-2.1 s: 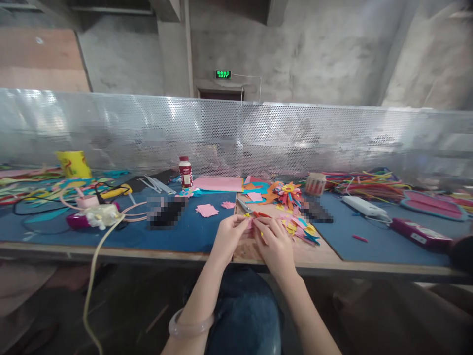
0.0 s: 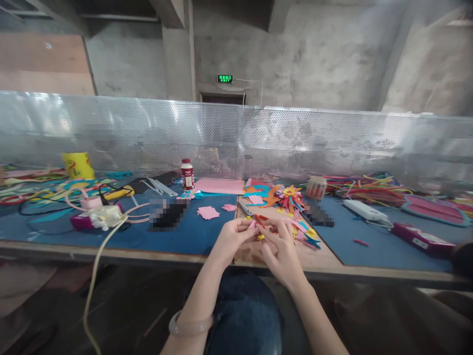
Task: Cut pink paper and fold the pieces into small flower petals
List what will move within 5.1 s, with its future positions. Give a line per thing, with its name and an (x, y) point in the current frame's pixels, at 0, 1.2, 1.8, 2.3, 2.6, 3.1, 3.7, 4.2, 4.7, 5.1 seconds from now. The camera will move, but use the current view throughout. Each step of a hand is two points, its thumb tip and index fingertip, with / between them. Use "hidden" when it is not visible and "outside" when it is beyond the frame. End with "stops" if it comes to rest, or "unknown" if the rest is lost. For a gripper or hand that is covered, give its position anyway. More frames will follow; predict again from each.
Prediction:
small folded pink paper piece: (254, 226) (260, 232) (261, 232) (260, 227) (264, 227) (256, 226) (259, 237) (258, 235) (258, 232) (260, 232)
left hand: (259, 227)/(260, 224) (268, 236)/(267, 239) (268, 237)/(265, 242) (260, 228)/(259, 231) (261, 227)/(261, 230) (256, 224)/(256, 230) (262, 234)/(259, 234) (260, 230)/(262, 225) (260, 227)/(260, 220) (260, 229)/(260, 216)
right hand: (267, 241)/(254, 226) (265, 225)/(261, 233) (268, 223)/(266, 234) (263, 228)/(263, 236) (264, 230)/(269, 241) (266, 222)/(260, 217) (266, 233)/(261, 234) (266, 236)/(259, 239) (264, 228)/(260, 231) (263, 229)/(261, 229)

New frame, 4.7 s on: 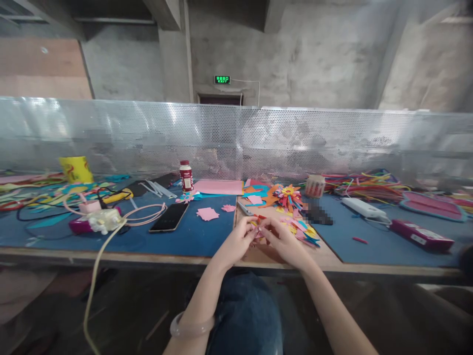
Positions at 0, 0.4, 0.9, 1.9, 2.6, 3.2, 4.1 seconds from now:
left hand: (259, 227)/(260, 220) (260, 229)/(259, 216) (262, 231)/(260, 216) (261, 228)/(261, 224) (262, 230)/(263, 236) (264, 235)/(264, 235) (259, 230)/(259, 232)

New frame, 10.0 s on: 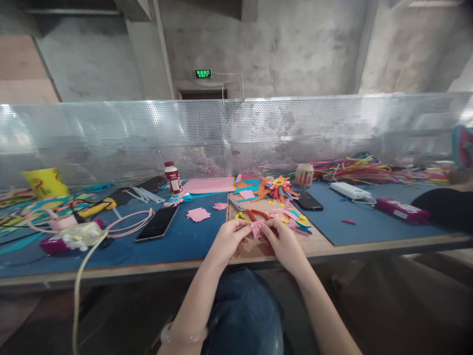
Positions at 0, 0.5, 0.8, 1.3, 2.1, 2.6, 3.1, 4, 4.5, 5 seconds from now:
right hand: (262, 224)/(262, 232) (262, 226)/(263, 234) (262, 229)/(263, 235) (261, 229)/(262, 235) (260, 226)/(257, 234) (261, 226)/(258, 233) (267, 216)/(256, 216) (259, 219)/(256, 223) stops

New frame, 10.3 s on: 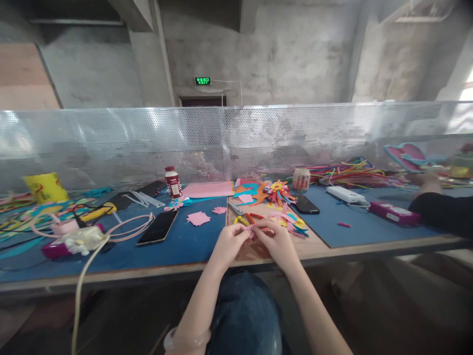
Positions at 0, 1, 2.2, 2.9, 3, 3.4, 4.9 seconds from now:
right hand: (255, 228)/(251, 228) (256, 227)/(250, 225) (258, 239)/(248, 224) (253, 225)/(250, 231) (253, 226)/(250, 231) (255, 227)/(253, 232) (258, 231)/(252, 229)

